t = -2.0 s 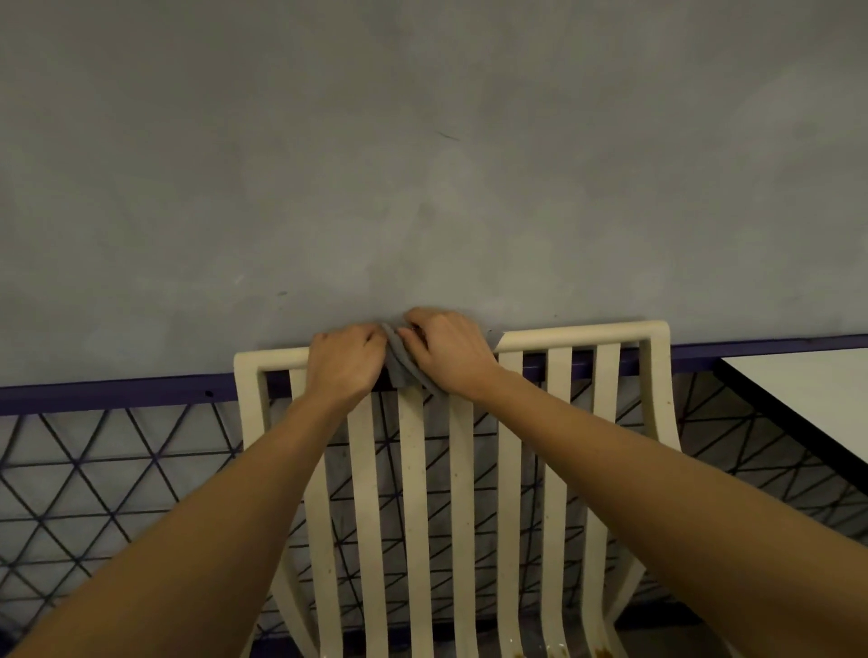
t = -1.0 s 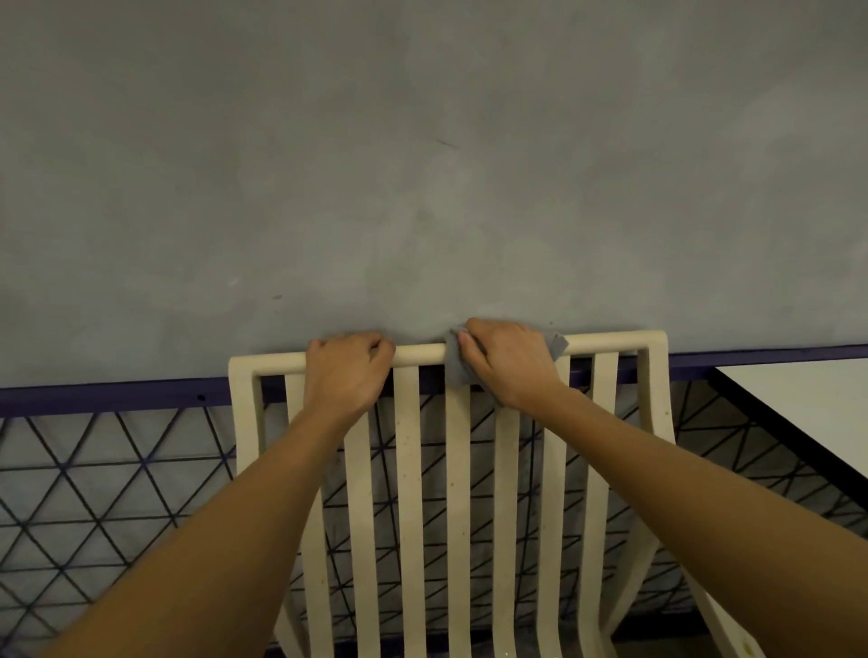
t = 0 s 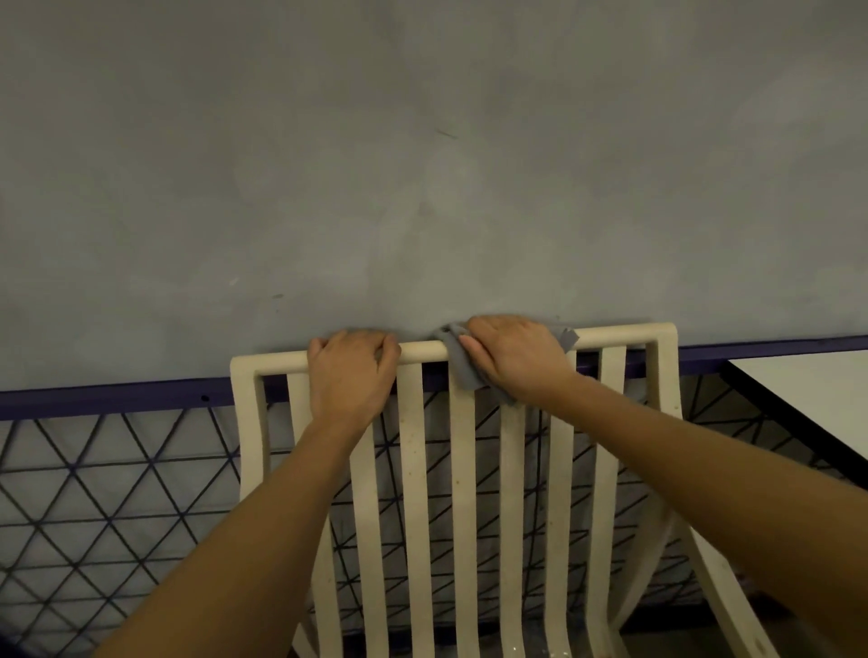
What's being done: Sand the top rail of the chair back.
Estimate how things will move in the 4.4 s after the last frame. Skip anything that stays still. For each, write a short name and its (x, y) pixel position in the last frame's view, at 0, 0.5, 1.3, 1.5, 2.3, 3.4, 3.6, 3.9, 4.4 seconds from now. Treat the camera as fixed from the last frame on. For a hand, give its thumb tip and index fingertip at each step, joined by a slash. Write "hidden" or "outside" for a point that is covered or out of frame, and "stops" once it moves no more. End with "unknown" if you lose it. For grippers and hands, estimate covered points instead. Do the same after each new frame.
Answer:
small grey sanding cloth: (481, 358) (556, 343) (561, 346) (549, 350) (583, 348) (606, 344) (622, 343) (626, 331) (626, 335)
left hand: (382, 336)/(387, 365) (382, 336)/(383, 366) (483, 325)/(471, 357) (497, 319)/(480, 339) (499, 318)/(485, 356) (533, 321)/(532, 341) (539, 317)/(541, 339) (558, 323)/(562, 333) (575, 317)/(567, 333)
right hand: (460, 334)/(472, 343) (519, 310)/(533, 345) (521, 318)/(526, 340) (520, 336)/(521, 335) (515, 320)/(522, 342) (579, 320)/(590, 339) (612, 320)/(615, 332) (643, 304)/(635, 323) (607, 305)/(603, 317)

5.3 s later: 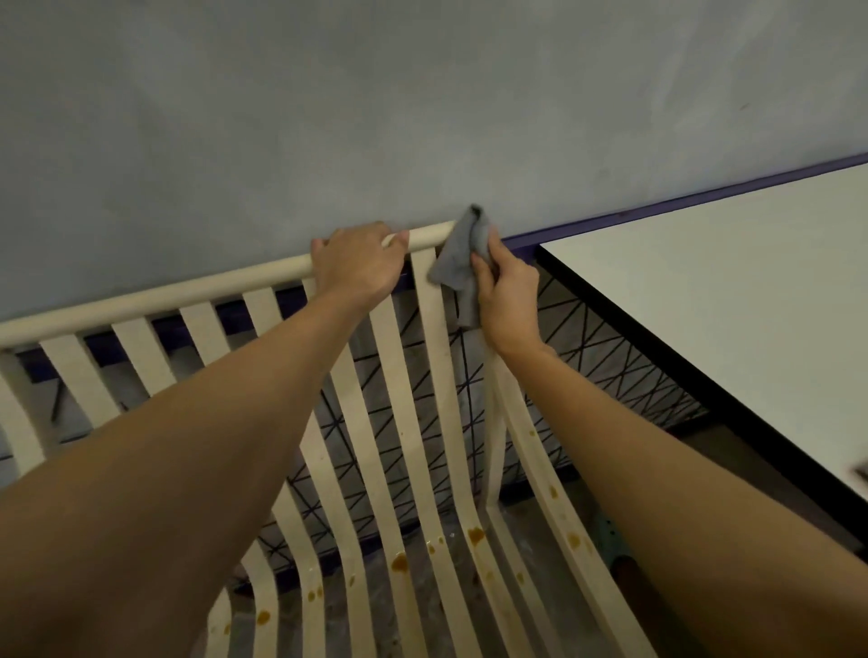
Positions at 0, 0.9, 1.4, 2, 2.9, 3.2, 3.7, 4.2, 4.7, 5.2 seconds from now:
small grey sanding cloth: (464, 261) (462, 266) (466, 282) (471, 307) (472, 310) (475, 314) (487, 353) (489, 360) (471, 302) (483, 356)
right hand: (477, 255)/(481, 228) (465, 274)/(463, 256) (476, 276)/(471, 267) (481, 296)/(482, 285) (476, 282)/(493, 274) (478, 279)/(488, 282) (492, 324)/(498, 332) (495, 330)/(499, 337) (484, 278)/(483, 273) (496, 341)/(500, 317)

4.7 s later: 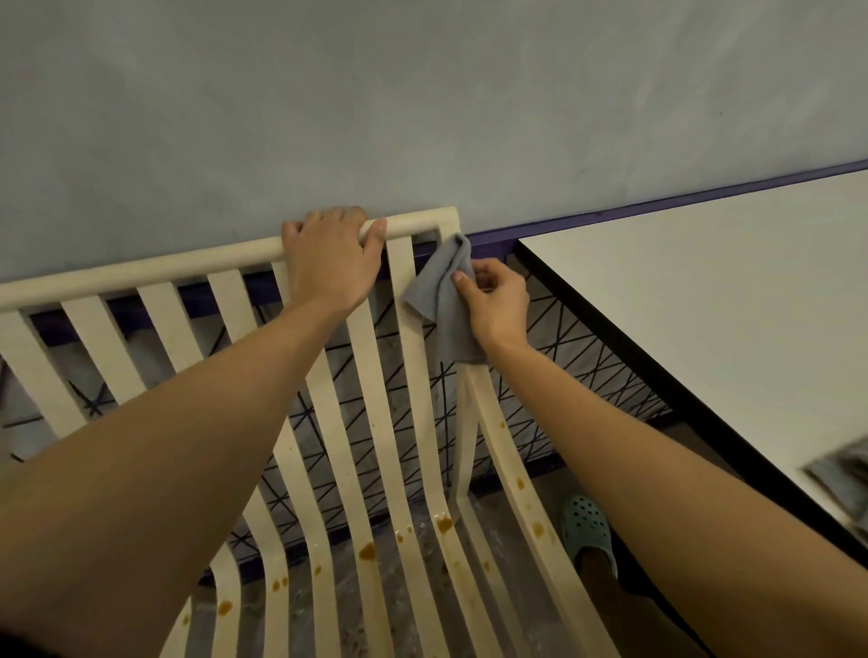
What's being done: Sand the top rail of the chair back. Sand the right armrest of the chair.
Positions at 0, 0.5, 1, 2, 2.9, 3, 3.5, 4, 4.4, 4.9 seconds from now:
small grey sanding cloth: (445, 296) (455, 350) (457, 350) (462, 344) (455, 330) (458, 329) (474, 382) (483, 418) (497, 460) (511, 501)
left hand: (375, 214)/(362, 238) (375, 215)/(362, 237) (376, 218)/(362, 234) (376, 215)/(360, 233) (384, 241)/(349, 225) (388, 239)/(352, 222) (429, 333)/(419, 289) (519, 553)/(536, 540) (538, 603)/(550, 584) outside
right hand: (459, 272)/(458, 267) (469, 335)/(474, 312) (462, 340)/(457, 339) (451, 346)/(463, 331) (443, 332)/(459, 327) (449, 328)/(463, 322) (468, 394)/(484, 383) (473, 427)/(488, 421) (487, 467)/(504, 462) (502, 505)/(514, 499)

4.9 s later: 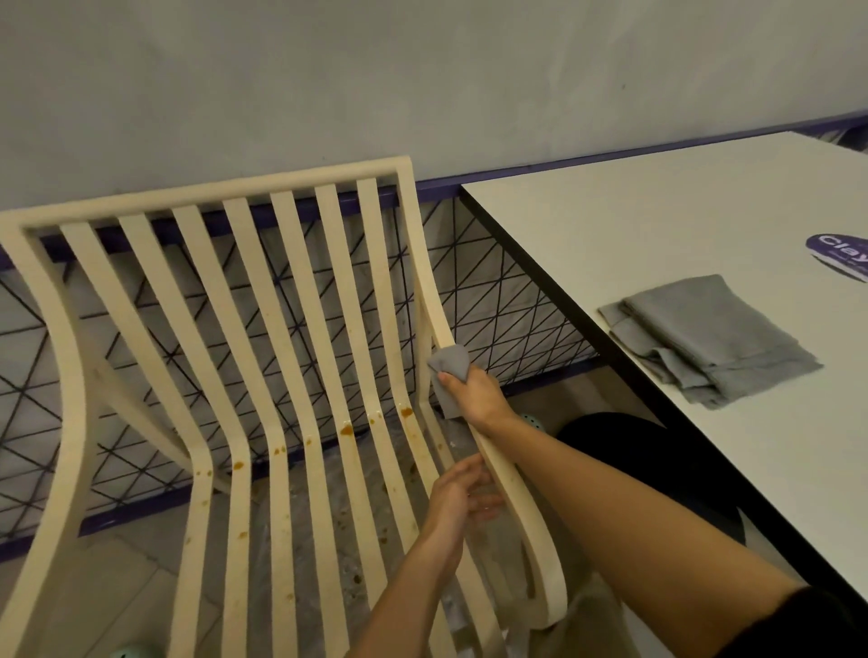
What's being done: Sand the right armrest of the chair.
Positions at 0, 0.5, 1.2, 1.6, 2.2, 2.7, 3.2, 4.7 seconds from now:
small grey sanding cloth: (449, 373) (454, 380) (458, 394) (471, 442) (478, 472) (453, 399) (426, 340) (479, 467)
left hand: (479, 466)/(495, 457) (495, 476)/(511, 472) (490, 479)/(511, 486) (506, 515)/(517, 516) (493, 548)/(510, 546) (484, 492)/(501, 494) (474, 462)/(488, 463) (459, 472)/(482, 477)
right hand: (440, 372)/(453, 375) (438, 373)/(453, 386) (443, 386)/(447, 399) (462, 436)/(464, 448) (490, 500)/(495, 437) (457, 420)/(473, 369) (433, 369)/(428, 312) (476, 459)/(486, 420)

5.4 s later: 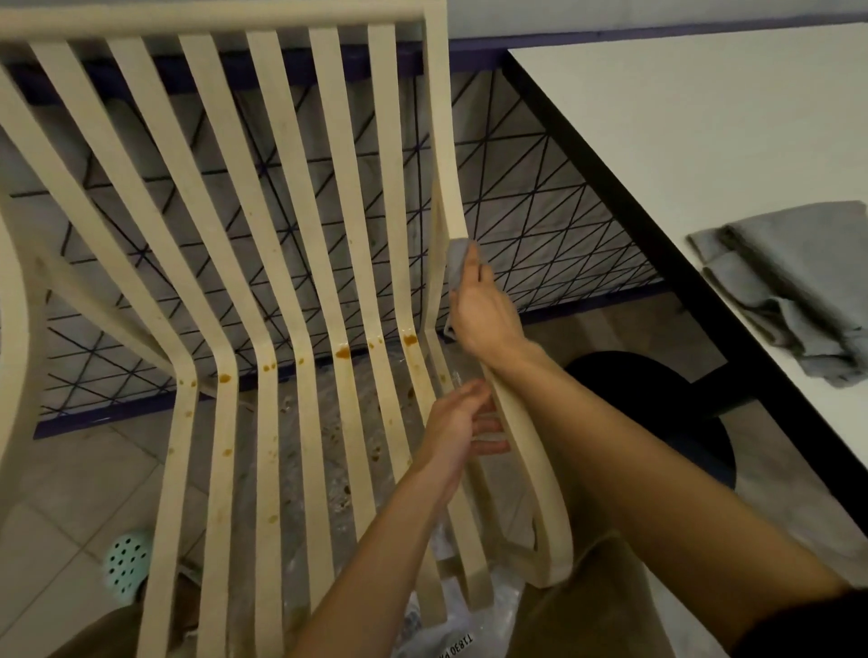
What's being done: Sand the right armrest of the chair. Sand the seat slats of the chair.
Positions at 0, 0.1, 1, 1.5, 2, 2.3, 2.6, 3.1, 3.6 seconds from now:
small grey sanding cloth: (458, 271) (453, 237) (484, 354) (508, 378) (513, 376) (488, 321) (418, 408) (255, 606) (165, 592)
left hand: (492, 385)/(503, 383) (507, 387)/(499, 367) (572, 528)/(539, 464) (579, 504)/(582, 492) (450, 481)/(472, 473) (384, 425)/(408, 413) (272, 476)/(293, 465) (255, 589)/(277, 574) (166, 631)/(159, 587)
right hand: (454, 300)/(477, 243) (449, 278)/(472, 215) (482, 370)/(497, 313) (508, 397)/(519, 334) (514, 407)/(529, 345) (501, 358)/(485, 305) (433, 411)/(408, 372) (272, 600)/(247, 550) (346, 571)/(334, 547)

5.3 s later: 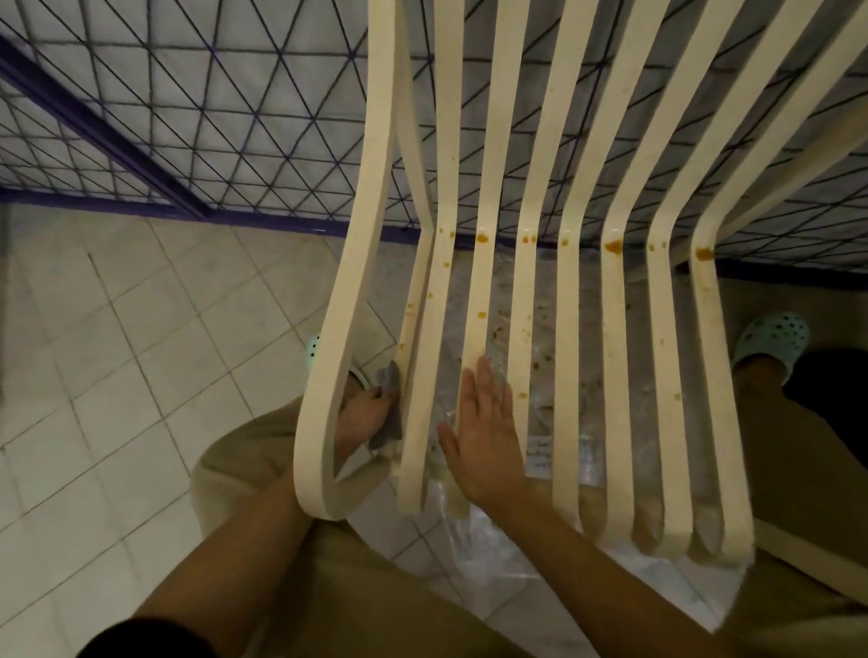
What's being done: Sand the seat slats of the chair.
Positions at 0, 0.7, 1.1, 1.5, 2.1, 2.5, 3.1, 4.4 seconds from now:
small grey sanding cloth: (387, 404) (400, 373) (412, 299) (427, 244) (413, 310) (400, 365) (426, 263) (272, 367)
left hand: (394, 376)/(395, 415) (411, 376)/(403, 376) (418, 301)/(414, 309) (431, 255)/(420, 249) (422, 333)/(417, 300) (416, 395)/(393, 349) (431, 287)/(407, 251) (270, 342)/(279, 339)
right hand: (445, 414)/(473, 364) (456, 387)/(464, 376) (454, 384)/(461, 371) (455, 385)/(460, 367) (458, 383)/(463, 373) (456, 384)/(462, 373) (454, 390)/(461, 375) (449, 433)/(469, 396)

